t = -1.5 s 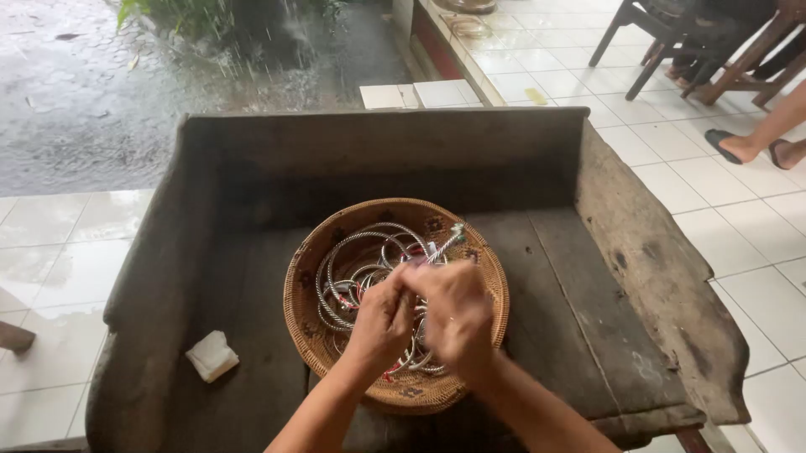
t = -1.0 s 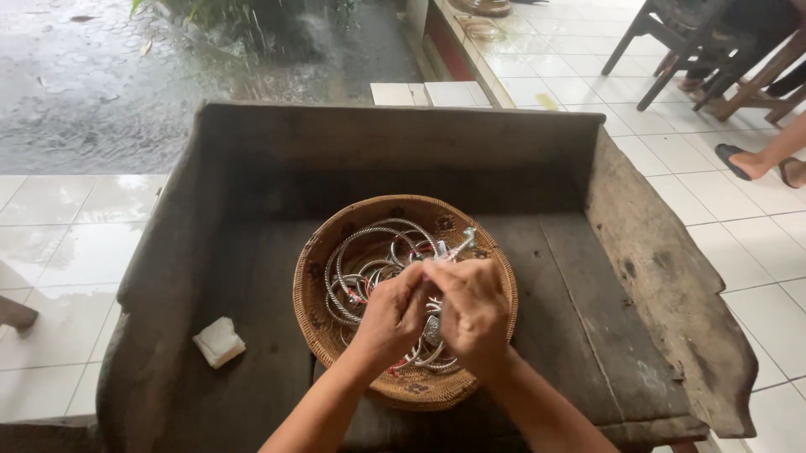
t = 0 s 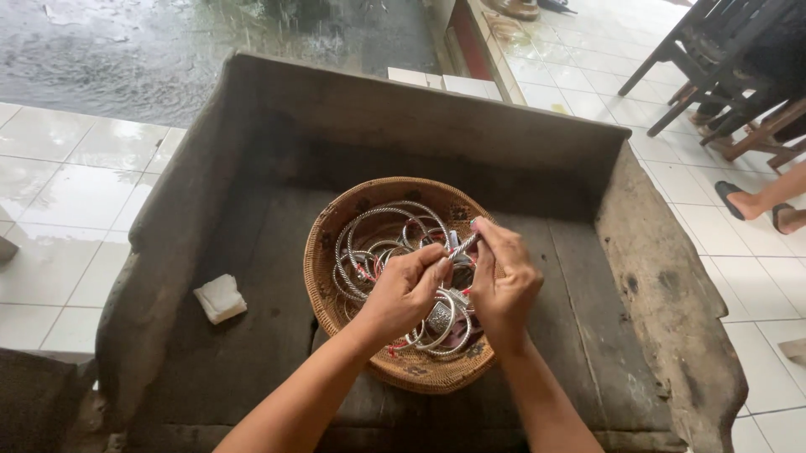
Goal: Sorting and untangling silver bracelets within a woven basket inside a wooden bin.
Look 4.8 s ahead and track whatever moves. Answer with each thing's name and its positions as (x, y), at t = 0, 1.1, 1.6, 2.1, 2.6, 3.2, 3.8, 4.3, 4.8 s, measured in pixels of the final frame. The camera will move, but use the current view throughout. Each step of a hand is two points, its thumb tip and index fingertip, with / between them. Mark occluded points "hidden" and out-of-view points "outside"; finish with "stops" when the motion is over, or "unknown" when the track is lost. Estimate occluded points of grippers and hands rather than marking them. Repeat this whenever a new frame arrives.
twisted silver bracelet: (460, 250) (466, 253) (477, 245) (462, 261) (474, 259) (478, 255) (476, 253) (488, 239) (486, 244)
small purple polishing cloth: (475, 232) (490, 236) (482, 240) (474, 244) (497, 241) (498, 235) hidden hidden hidden
left hand: (443, 263)/(452, 280) (445, 264)/(454, 287) (452, 266)/(453, 293) (450, 265)/(448, 294) (452, 268)/(448, 295) (460, 269)/(448, 298) (453, 268)/(446, 292) (450, 264)/(442, 290) (452, 266)/(468, 274)
right hand: (485, 243)/(477, 222) (495, 243)/(488, 222) (492, 253)/(470, 237) (506, 246)/(483, 234) (520, 243)/(494, 228) (507, 238)/(498, 222) (506, 262)/(479, 236) (483, 264)/(473, 240) (465, 277)/(463, 245)

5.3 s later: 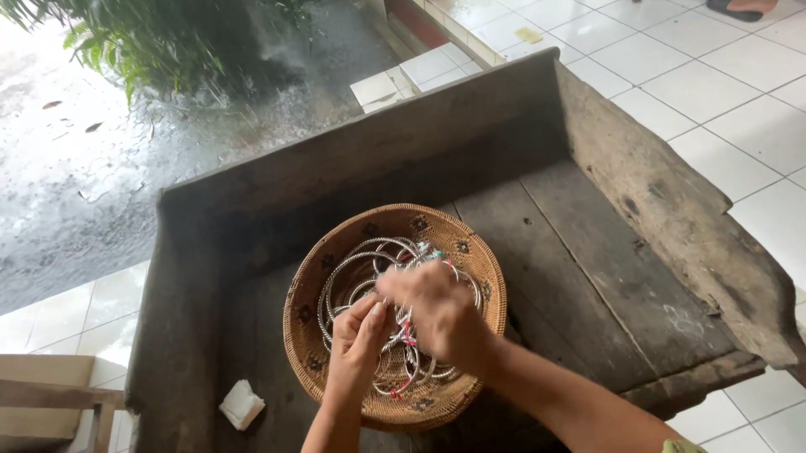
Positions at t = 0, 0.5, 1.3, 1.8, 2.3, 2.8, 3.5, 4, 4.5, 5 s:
twisted silver bracelet: (408, 268) (394, 288) (399, 274) (413, 271) (392, 287) (384, 287) (394, 283) (400, 282) (399, 279) (393, 283)
small purple polishing cloth: hidden hidden hidden (443, 234) hidden hidden (403, 257) (405, 254) (415, 250) hidden
left hand: (385, 307)/(392, 331) (386, 307)/(390, 336) (381, 306)/(401, 306) (387, 319)/(414, 327) (383, 306)/(395, 318) (380, 301)/(391, 320) (385, 306)/(393, 324) stops
right hand: (411, 296)/(384, 282) (430, 269)/(393, 266) (393, 316)/(374, 284) (440, 237)/(428, 229) (420, 272)/(395, 258) (422, 292)/(428, 313) (438, 257)/(401, 249) (436, 262)/(401, 253) (433, 251)/(405, 236) (429, 262)/(396, 254)

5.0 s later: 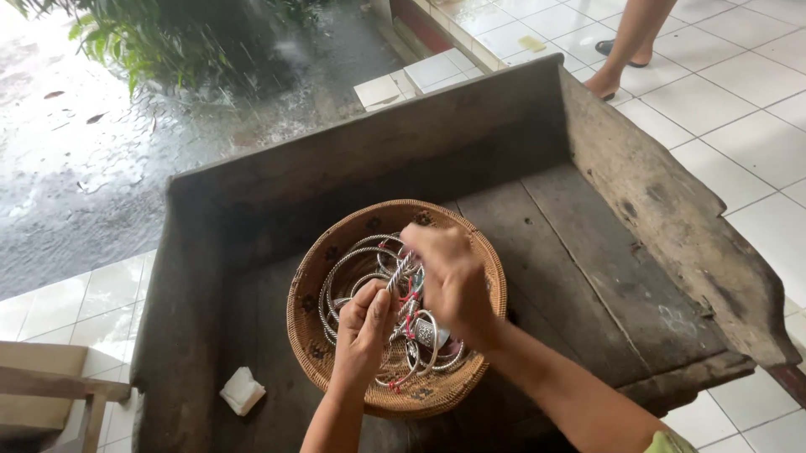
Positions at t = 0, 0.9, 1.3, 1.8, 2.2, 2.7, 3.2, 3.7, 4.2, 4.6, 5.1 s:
twisted silver bracelet: (398, 271) (407, 264) (407, 264) (411, 263) (406, 261) (418, 266) (401, 277) (401, 278) (417, 269) (408, 269) (400, 273)
small purple polishing cloth: hidden hidden hidden hidden hidden (440, 235) hidden hidden hidden hidden (404, 251)
left hand: (387, 293)/(395, 315) (394, 296)/(401, 317) (395, 295)/(402, 318) (394, 295)/(400, 320) (384, 301)/(407, 283) (398, 300)/(413, 307) (393, 297)/(405, 308) (396, 299)/(406, 314) (408, 300)/(418, 313) (399, 297)/(410, 312) (394, 294)/(403, 308)
right hand: (434, 251)/(402, 242) (434, 237)/(413, 221) (435, 238)/(413, 220) (430, 242)/(411, 229) (391, 301)/(375, 272) (445, 236)/(427, 228) (412, 277)/(388, 258) (420, 250)/(418, 281) (440, 236)/(414, 221) (446, 250)/(411, 231) (433, 255)/(400, 254)

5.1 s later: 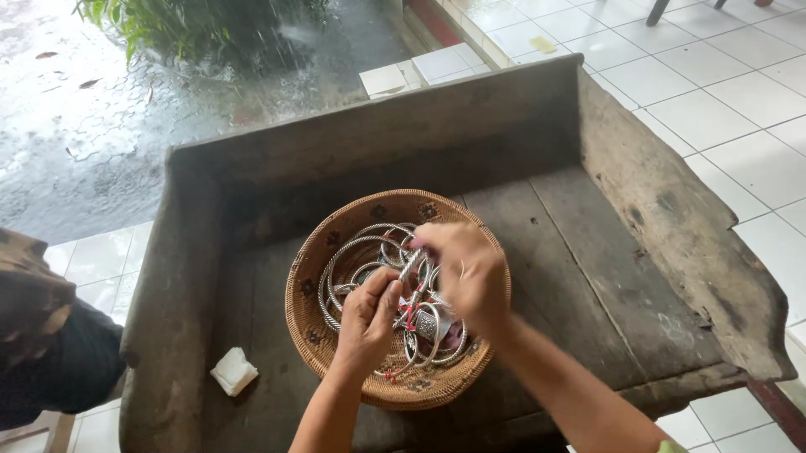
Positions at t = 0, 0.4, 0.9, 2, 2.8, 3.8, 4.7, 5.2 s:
twisted silver bracelet: (411, 264) (416, 262) (406, 264) (447, 258) (428, 260) (407, 272) (424, 244) (411, 254)
small purple polishing cloth: (417, 242) (422, 232) hidden (441, 229) (440, 235) (406, 253) (401, 254) (432, 216)
left hand: (402, 284)/(409, 300) (407, 289)/(414, 304) (398, 285)/(408, 302) (424, 305)/(432, 325) (407, 295)/(417, 312) (400, 286)/(407, 304) (402, 293)/(422, 297) (414, 296)/(423, 309)
right hand: (446, 248)/(413, 244) (445, 233)/(419, 227) (422, 261)/(408, 238) (442, 221)/(442, 206) (451, 238)/(437, 221) (431, 266)/(403, 250) (416, 289)/(388, 273) (450, 227)/(426, 217)

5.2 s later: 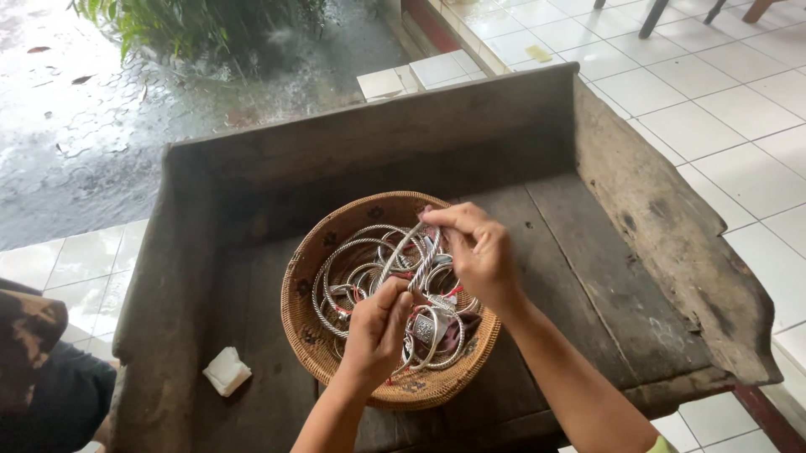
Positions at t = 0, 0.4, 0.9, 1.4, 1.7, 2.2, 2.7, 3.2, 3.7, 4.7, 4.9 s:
twisted silver bracelet: (408, 254) (404, 262) (393, 265) (394, 270) (410, 245) (416, 246) (393, 280) (399, 273) (402, 276) (400, 276) (404, 268)
small purple polishing cloth: (429, 218) (429, 228) (410, 211) (414, 231) (380, 255) (385, 253) (399, 242) (389, 253) (391, 251) (394, 247) (409, 237)
left hand: (411, 296)/(419, 309) (377, 291)/(394, 298) (362, 273)/(377, 274) (369, 280)/(377, 279) (375, 290)/(383, 290) (384, 290)/(394, 289) (384, 290)/(392, 291) (388, 288)/(399, 290) (389, 292)/(400, 287) (394, 290)/(403, 307) (396, 289)/(404, 306)
right hand: (447, 228)/(423, 218) (440, 245)/(424, 235) (407, 228)/(403, 216) (422, 237)/(411, 225) (380, 298)/(365, 271) (397, 286)/(372, 262) (411, 279)/(392, 253) (406, 289)/(384, 264) (427, 260)/(407, 235) (426, 274)/(400, 251) (435, 258)/(407, 241)

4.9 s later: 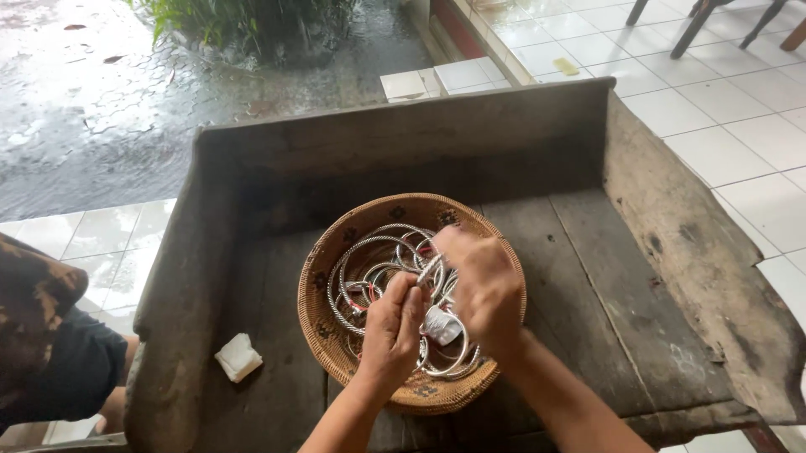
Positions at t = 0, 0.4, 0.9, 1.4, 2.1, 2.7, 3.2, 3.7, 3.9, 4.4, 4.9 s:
twisted silver bracelet: (431, 269) (439, 269) (441, 270) (433, 268) (436, 260) (434, 256) (432, 250) (431, 250) (426, 265) (411, 269) (420, 272)
small purple polishing cloth: (441, 239) hidden hidden hidden hidden (415, 251) (408, 248) (405, 249) (409, 248) (418, 244) (426, 241)
left hand: (420, 290)/(426, 308) (425, 295)/(430, 313) (423, 298)/(430, 312) (420, 294)/(427, 312) (402, 288)/(411, 247) (406, 290)/(419, 297) (396, 288)/(411, 298) (395, 292)/(413, 258) (404, 293)/(411, 312) (398, 290)/(405, 306) (396, 287)/(405, 306)
right hand: (466, 263)/(438, 243) (476, 242)/(448, 231) (486, 249)/(454, 240) (468, 247)/(443, 228) (462, 240)/(454, 228) (422, 301)/(397, 270) (413, 299)/(395, 268) (405, 299)/(388, 269) (466, 246)/(444, 218) (433, 269)/(408, 247) (454, 244)/(446, 230)

